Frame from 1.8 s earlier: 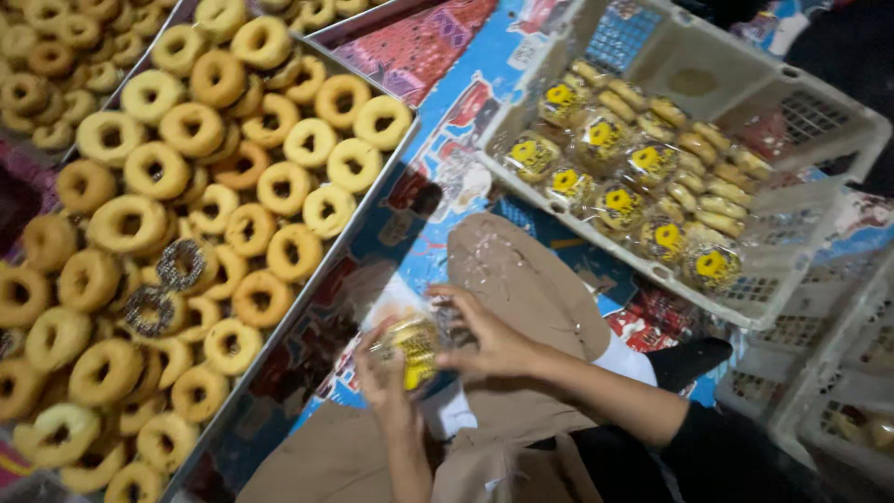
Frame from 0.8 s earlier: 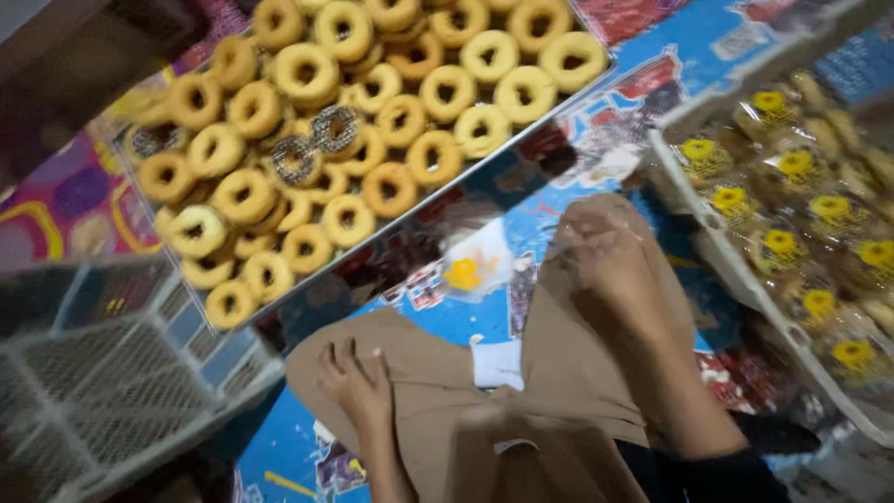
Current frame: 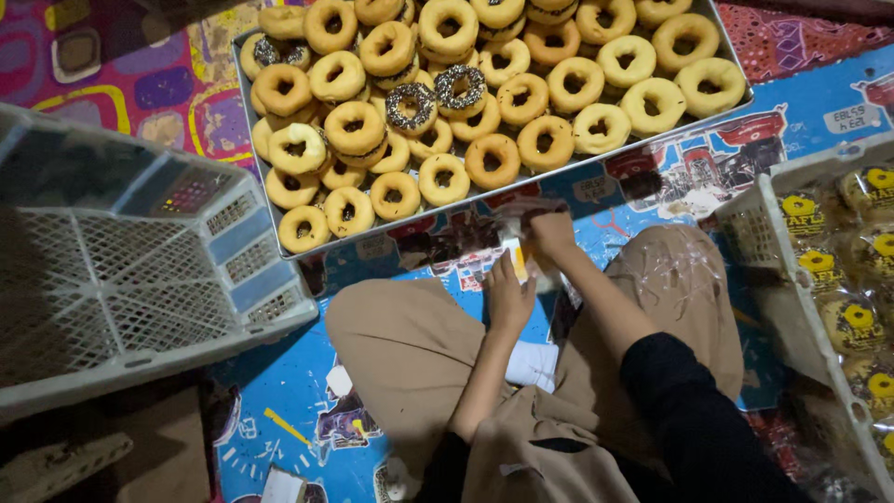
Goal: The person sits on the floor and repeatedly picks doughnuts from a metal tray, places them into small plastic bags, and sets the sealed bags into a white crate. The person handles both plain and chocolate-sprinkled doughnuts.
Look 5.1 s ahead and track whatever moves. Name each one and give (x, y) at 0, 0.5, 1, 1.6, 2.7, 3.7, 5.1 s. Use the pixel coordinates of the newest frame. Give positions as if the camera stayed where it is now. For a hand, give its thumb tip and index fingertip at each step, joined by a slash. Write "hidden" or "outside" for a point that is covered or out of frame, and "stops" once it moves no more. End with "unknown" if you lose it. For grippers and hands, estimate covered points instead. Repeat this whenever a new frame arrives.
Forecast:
chocolate-sprinkled doughnut: (460, 88) (460, 88) (460, 88) (473, 285) (573, 385) (463, 375) hidden
clear plastic bag with yellow logo: (517, 258) (550, 259) (342, 284) (402, 251) (573, 383) (463, 374) hidden
left hand: (532, 280)/(506, 252) (586, 277)/(593, 271) (301, 282)/(315, 271) (352, 253)/(384, 227) (533, 355)/(524, 339) (438, 323)/(432, 319) (425, 300)/(432, 255)
right hand: (531, 236)/(529, 230) (582, 294)/(569, 276) (458, 151)/(483, 135) (481, 321)/(492, 277) (584, 348)/(569, 314) (528, 401)/(474, 339) (473, 341)/(462, 280)

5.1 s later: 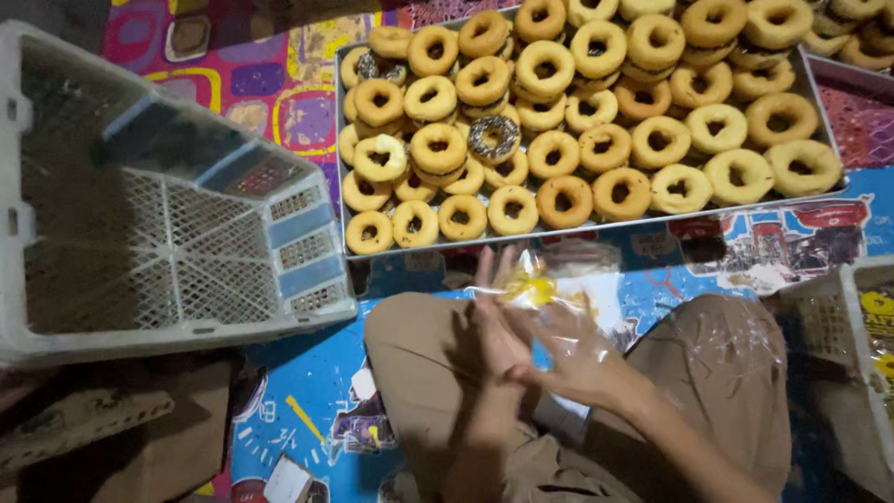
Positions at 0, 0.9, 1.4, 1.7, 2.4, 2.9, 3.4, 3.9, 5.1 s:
chocolate-sprinkled doughnut: (493, 137) (462, 305) (563, 450) (571, 386) (476, 354) (463, 322) (505, 304) (513, 299) (513, 299)
golden doughnut with sprinkled side: (439, 147) (439, 147) (439, 147) (439, 147) (439, 147) (439, 147) (439, 147) (439, 147) (463, 177)
clear plastic bag with yellow logo: (534, 291) (455, 298) (554, 439) (564, 372) (473, 351) (462, 322) (505, 304) (513, 299) (513, 299)
clear plastic bag with yellow logo: hidden hidden hidden hidden hidden hidden (570, 303) (658, 268) (397, 286)
left hand: (479, 314)/(491, 272) (412, 303)/(434, 264) (487, 338)/(522, 341) (544, 432)/(542, 426) (455, 308)/(449, 317) (442, 333)/(435, 338) (539, 293)/(532, 279) (583, 331)/(586, 327) (367, 290)/(384, 273)
right hand: (518, 364)/(518, 302) (488, 339)/(496, 288) (548, 404)/(536, 381) (573, 431)/(562, 403) (499, 346)/(499, 316) (540, 309)/(538, 315) (573, 289)/(575, 285) (637, 301)/(640, 266) (467, 211)/(488, 162)

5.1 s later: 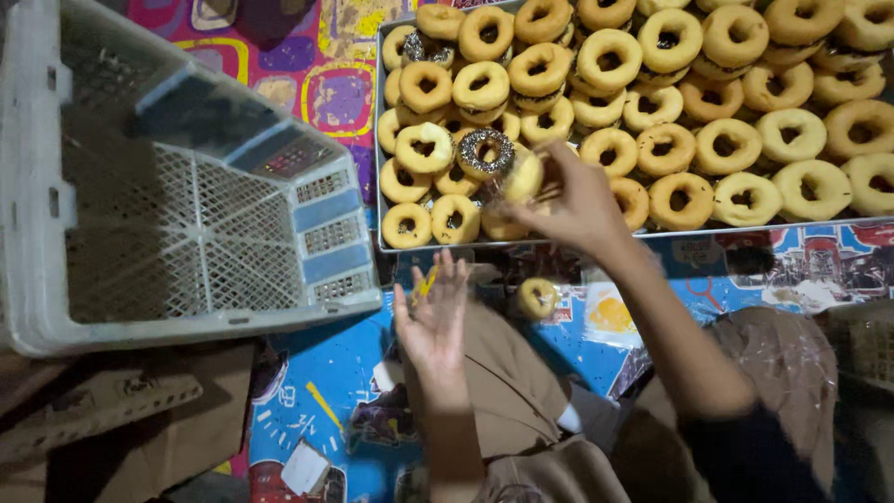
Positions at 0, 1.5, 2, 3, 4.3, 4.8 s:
golden doughnut with sprinkled side: (521, 179) (739, 460) (564, 393) (551, 305) hidden (547, 316)
chocolate-sprinkled doughnut: (485, 152) (485, 152) (485, 152) (485, 152) (521, 294) (507, 364)
clear plastic bag with yellow logo: (426, 285) (656, 402) (535, 375) (543, 304) hidden (547, 316)
clear plastic bag with yellow logo: hidden hidden hidden (610, 312) (419, 292) (485, 349)
left hand: (395, 288)/(413, 271) (676, 461)/(670, 454) (532, 320)/(529, 323) (541, 304)/(527, 283) (379, 290)/(403, 264) (451, 334)/(442, 285)
right hand: (512, 212)/(533, 161) (675, 471)/(682, 450) (617, 371)/(610, 308) (637, 310)/(629, 309) (525, 331)/(546, 273) (534, 415)/(530, 345)

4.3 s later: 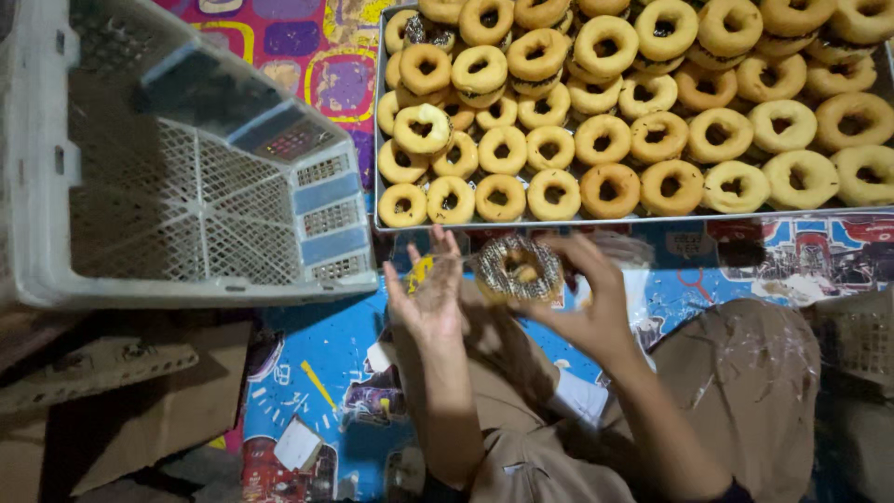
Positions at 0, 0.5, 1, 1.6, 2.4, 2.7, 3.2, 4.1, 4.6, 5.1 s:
chocolate-sprinkled doughnut: (535, 284) (535, 284) (535, 284) (535, 284) (535, 284) (535, 284) (535, 284) (535, 284) (532, 288) (772, 427)
golden doughnut with sprinkled side: hidden (544, 298) (544, 298) (544, 298) (544, 298) (544, 298) (557, 298) (861, 409) hidden hidden
chocolate-sprinkled doughnut: (518, 270) (508, 345) (565, 358) (704, 391) (526, 342) (485, 376) (623, 351) (850, 442) outside outside
clear plastic bag with yellow logo: (535, 284) (535, 284) (535, 284) (535, 284) (535, 284) (535, 284) (535, 284) (535, 284) (532, 288) (772, 427)
clear plastic bag with yellow logo: hidden (544, 298) (544, 298) (544, 298) (544, 298) (544, 298) (557, 298) (861, 409) hidden hidden
clear plastic bag with yellow logo: (422, 272) (483, 322) (550, 347) (686, 385) (523, 340) (483, 375) (620, 350) (842, 440) outside outside
left hand: (384, 268)/(407, 244) (449, 304)/(443, 258) (547, 341)/(537, 308) (661, 425)/(661, 417) (494, 303)/(488, 304) (461, 381)/(456, 384) (538, 327)/(563, 261) (747, 379)/(758, 358) (531, 306)/(551, 265) (744, 420)/(753, 326)
right hand: (520, 306)/(543, 251) (525, 383)/(523, 315) (596, 378)/(605, 353) (672, 425)/(675, 401) (542, 302)/(538, 302) (505, 385)/(507, 398) (624, 364)/(632, 335) (817, 454)/(892, 409) outside (738, 454)/(798, 366)

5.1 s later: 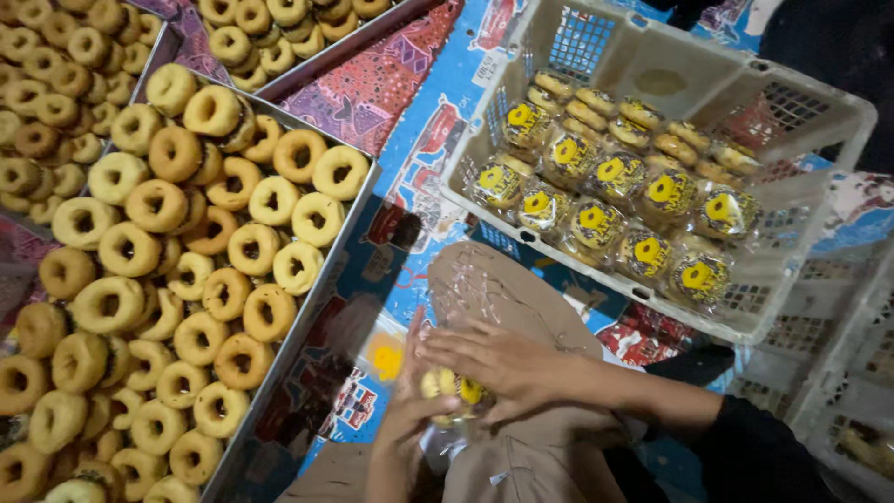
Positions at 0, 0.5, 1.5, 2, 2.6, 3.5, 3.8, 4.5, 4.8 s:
chocolate-sprinkled doughnut: (467, 390) (551, 75) hidden hidden hidden hidden hidden hidden hidden
pale doughnut with sprinkled side: (73, 495) (73, 495) (73, 495) (73, 495) (73, 495) outside outside outside outside
clear plastic bag with yellow logo: (467, 390) (551, 75) hidden hidden hidden hidden hidden hidden hidden
clear plastic bag with yellow logo: hidden hidden (379, 369) (379, 396) (364, 402) outside outside outside outside
left hand: (453, 406)/(417, 315) (350, 394)/(378, 362) outside (359, 435)/(365, 426) (356, 391)/(358, 380) outside outside outside outside
right hand: (480, 424)/(428, 344) (546, 99)/(562, 40) (376, 356)/(370, 354) (389, 359)/(373, 346) (389, 397)/(378, 398) outside outside outside outside

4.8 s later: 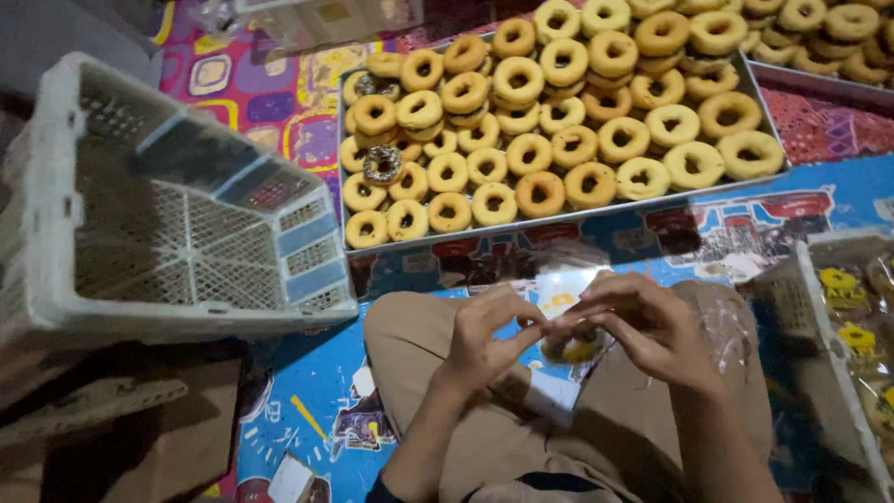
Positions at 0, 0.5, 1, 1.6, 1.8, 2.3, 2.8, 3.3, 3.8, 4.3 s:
pale doughnut with sprinkled side: (573, 342) (600, 361) (572, 323) (498, 337) (460, 309) (508, 288) stops
chocolate-sprinkled doughnut: (383, 163) (383, 163) (383, 163) (383, 163) (383, 163) (383, 163) (383, 163) (383, 163) (383, 163) (422, 255)
clear plastic bag with yellow logo: (570, 340) (595, 360) (571, 326) (499, 334) (460, 310) (508, 289) stops
clear plastic bag with yellow logo: hidden hidden hidden hidden hidden (562, 308) (573, 303) (656, 289) (353, 315) (371, 284)
left hand: (541, 329)/(534, 316) (561, 373)/(557, 349) (558, 369)/(550, 360) (486, 276)/(481, 283) (445, 308)/(432, 326) (505, 283)/(491, 280) (572, 286)/(582, 289) (549, 265)/(547, 264) (327, 306)/(343, 292) (339, 289)/(354, 269)
right hand: (597, 307)/(589, 289) (586, 361)/(577, 343) (576, 378)/(565, 352) (537, 335)/(519, 295) (482, 318)/(478, 328) (579, 288)/(580, 285) (584, 323)/(573, 312) (647, 318)/(650, 291) (421, 238)/(435, 227) (431, 271)/(437, 233)

